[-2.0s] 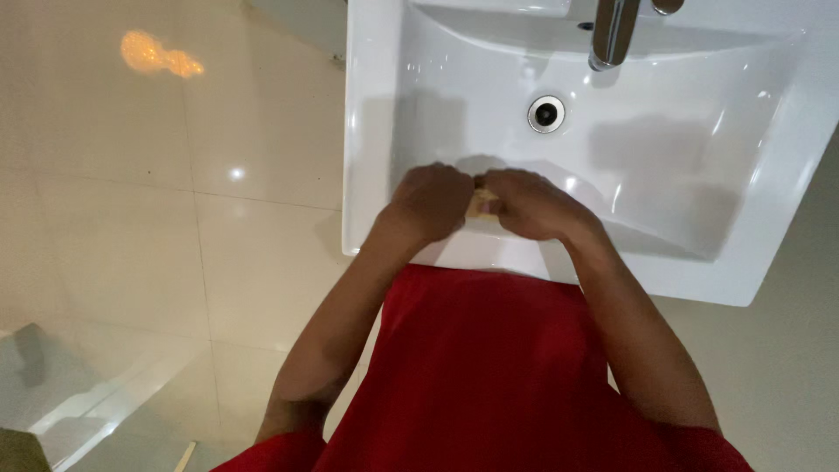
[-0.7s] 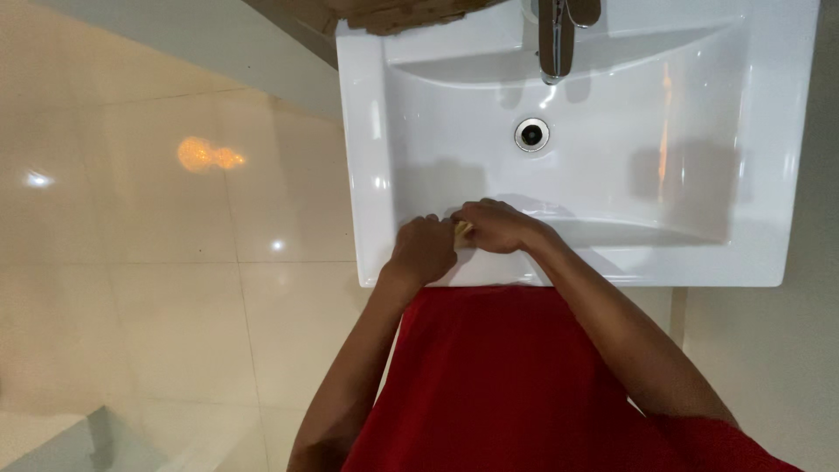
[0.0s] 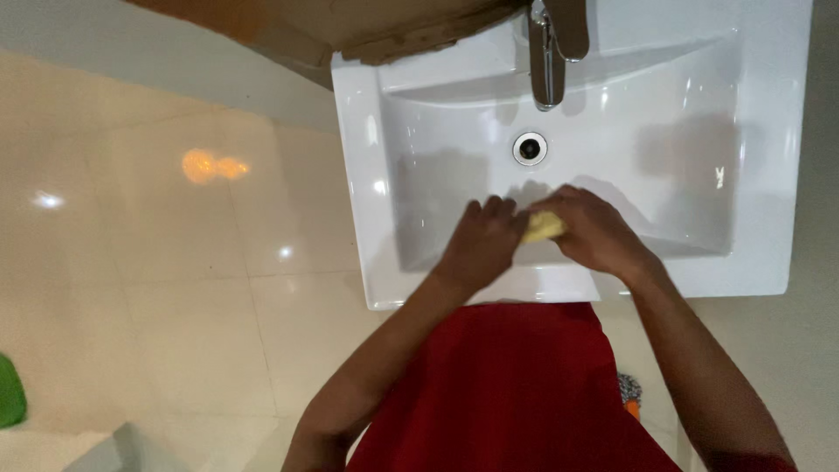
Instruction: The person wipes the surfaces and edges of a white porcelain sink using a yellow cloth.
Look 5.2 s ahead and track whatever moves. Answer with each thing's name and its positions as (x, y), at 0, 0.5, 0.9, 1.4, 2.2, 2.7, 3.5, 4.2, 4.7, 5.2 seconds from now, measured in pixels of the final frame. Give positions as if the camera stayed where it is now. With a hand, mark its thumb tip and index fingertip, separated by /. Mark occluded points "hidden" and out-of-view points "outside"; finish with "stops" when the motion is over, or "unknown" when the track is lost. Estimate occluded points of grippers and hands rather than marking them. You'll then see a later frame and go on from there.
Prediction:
yellow cloth: (540, 227) (446, 106) (467, 117) (438, 191) (459, 239) (605, 118) (625, 117) (609, 235) (672, 95) (658, 80)
left hand: (505, 237)/(517, 217) (430, 132)/(433, 109) (428, 145)/(429, 138) (429, 203)/(432, 198) (448, 245)/(444, 235) (561, 141)/(573, 117) (594, 142)/(599, 123) (597, 235)/(587, 229) (628, 143)/(642, 107) (638, 117)/(637, 86)
right hand: (557, 235)/(530, 212) (452, 134)/(444, 103) (440, 142)/(435, 131) (441, 200)/(435, 190) (463, 241)/(467, 233) (607, 136)/(593, 114) (624, 139)/(612, 117) (619, 237)/(619, 235) (676, 121)/(656, 89) (656, 111)/(656, 87)

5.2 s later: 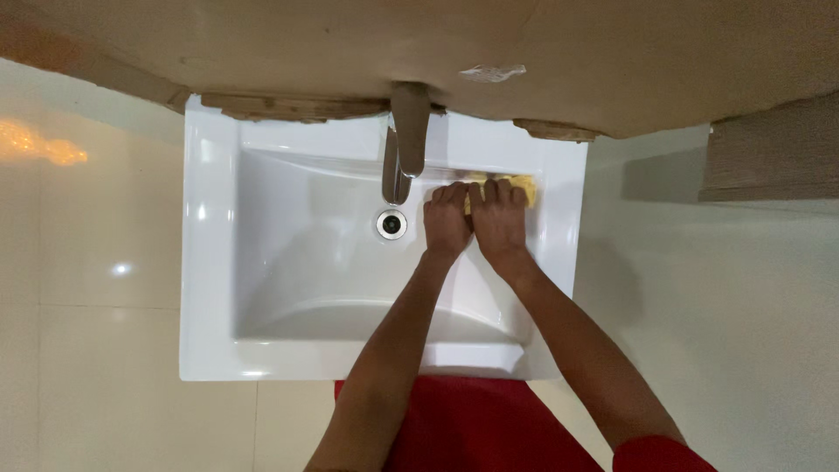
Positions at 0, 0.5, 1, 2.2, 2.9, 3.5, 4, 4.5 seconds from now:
yellow cloth: (482, 187) (491, 236) (473, 308) (524, 207) (534, 251) (530, 319) (473, 304) (472, 298)
left hand: (469, 211)/(469, 188) (467, 253)/(471, 234) (460, 314)/(470, 301) (506, 219)/(513, 202) (506, 270)/(509, 261) (508, 329)/(505, 321) (448, 313)/(449, 301) (455, 305)/(460, 283)
right hand: (480, 212)/(480, 194) (491, 257)/(480, 233) (482, 324)/(482, 306) (536, 214)/(525, 199) (521, 275)/(519, 260) (513, 332)/(515, 315) (474, 323)/(476, 285) (480, 323)/(470, 287)

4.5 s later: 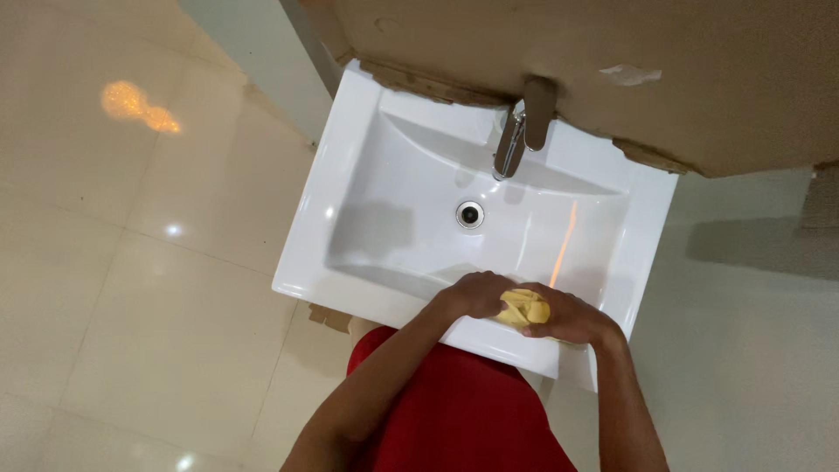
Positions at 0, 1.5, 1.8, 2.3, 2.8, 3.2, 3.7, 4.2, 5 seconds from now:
yellow cloth: (522, 308) (419, 215) (409, 241) (396, 266) (478, 201) (475, 189) (475, 234) (458, 277) (432, 285)
left hand: (502, 311)/(511, 293) (403, 211)/(407, 207) (389, 241)/(391, 236) (379, 259)/(385, 255) (458, 199)/(469, 184) (461, 197)/(467, 186) (455, 228)/(462, 225) (437, 270)/(439, 264) (406, 281)/(416, 273)
right hand: (527, 330)/(524, 296) (420, 224)/(423, 206) (410, 245)/(411, 235) (409, 271)/(402, 257) (492, 204)/(492, 198) (496, 208)/(492, 200) (484, 249)/(484, 226) (463, 279)/(464, 269) (448, 292)/(446, 273)

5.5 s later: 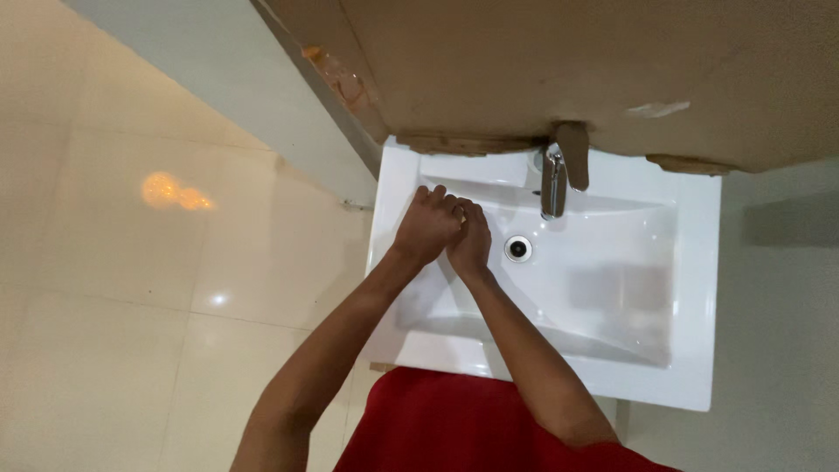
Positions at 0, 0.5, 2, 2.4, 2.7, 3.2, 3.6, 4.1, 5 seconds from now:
yellow cloth: (461, 216) (432, 205) (399, 182) (391, 203) (380, 260) (386, 318) (410, 344) (502, 374) (670, 437)
left hand: (448, 221)/(450, 215) (407, 210)/(421, 196) (373, 183)/(380, 175) (371, 208)/(383, 190) (360, 262)/(372, 246) (363, 331)/(375, 308) (389, 357)/(399, 339) (481, 391)/(490, 373) (643, 434)/(645, 423)
right hand: (447, 223)/(454, 203) (436, 213)/(431, 191) (422, 198)/(406, 169) (421, 226)/(400, 186) (411, 278)/(385, 244) (418, 327)/(388, 303) (438, 345)/(407, 334) (511, 368)/(500, 367) (670, 432)/(668, 420)

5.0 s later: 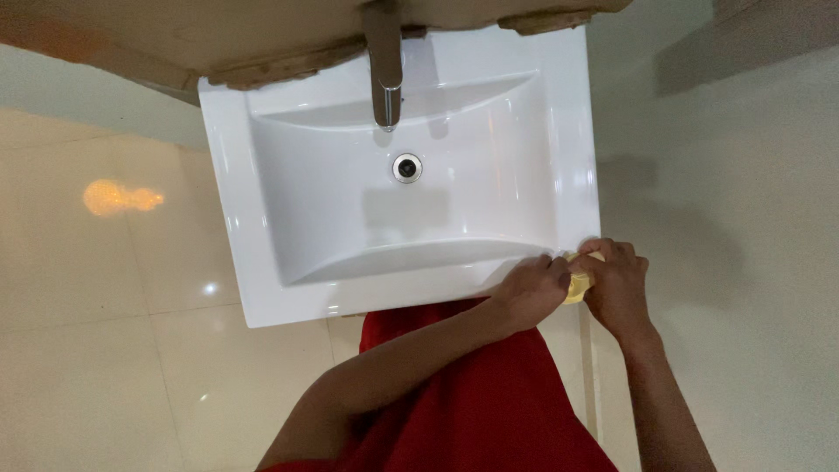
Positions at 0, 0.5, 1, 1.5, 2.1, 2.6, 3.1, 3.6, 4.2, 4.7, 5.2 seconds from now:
yellow cloth: (577, 282) (566, 125) (561, 125) (569, 218) (549, 263) (464, 267) (318, 310) (369, 247) (374, 249) (356, 248) (333, 195)
left hand: (552, 289)/(553, 278) (532, 144)/(540, 127) (528, 143)/(543, 112) (536, 234)/(554, 210) (524, 252)/(545, 242) (446, 253)/(463, 248) (286, 308)/(303, 296) (341, 260)/(346, 247) (348, 263)/(345, 261) (338, 268)/(334, 265) (305, 208)/(307, 199)
right hand: (577, 278)/(571, 268) (586, 121)/(564, 108) (584, 124)/(561, 105) (598, 225)/(576, 203) (565, 288)/(564, 254) (472, 292)/(472, 263) (339, 325)/(326, 298) (388, 243)/(367, 234) (389, 246)/(373, 241) (360, 243)/(342, 237) (347, 195)/(322, 182)

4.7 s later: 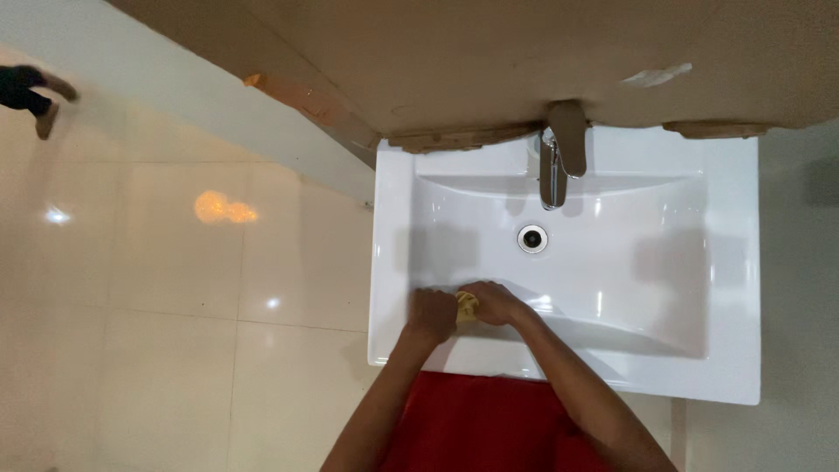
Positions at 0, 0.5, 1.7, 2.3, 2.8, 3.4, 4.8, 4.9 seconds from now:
yellow cloth: (467, 305) (465, 254) (444, 300) (457, 213) (464, 205) (461, 284) (483, 244) (484, 262)
left hand: (447, 322)/(443, 317) (439, 262)/(441, 253) (431, 309)/(427, 307) (434, 224)/(443, 206) (450, 207)/(452, 200) (444, 284)/(445, 281) (467, 248)/(470, 239) (467, 264)/(467, 260)
right hand: (472, 302)/(455, 292) (474, 256)/(455, 239) (451, 305)/(446, 292) (472, 229)/(463, 203) (478, 212)/(471, 195) (476, 286)/(467, 280) (498, 248)/(491, 233) (496, 263)/(493, 252)

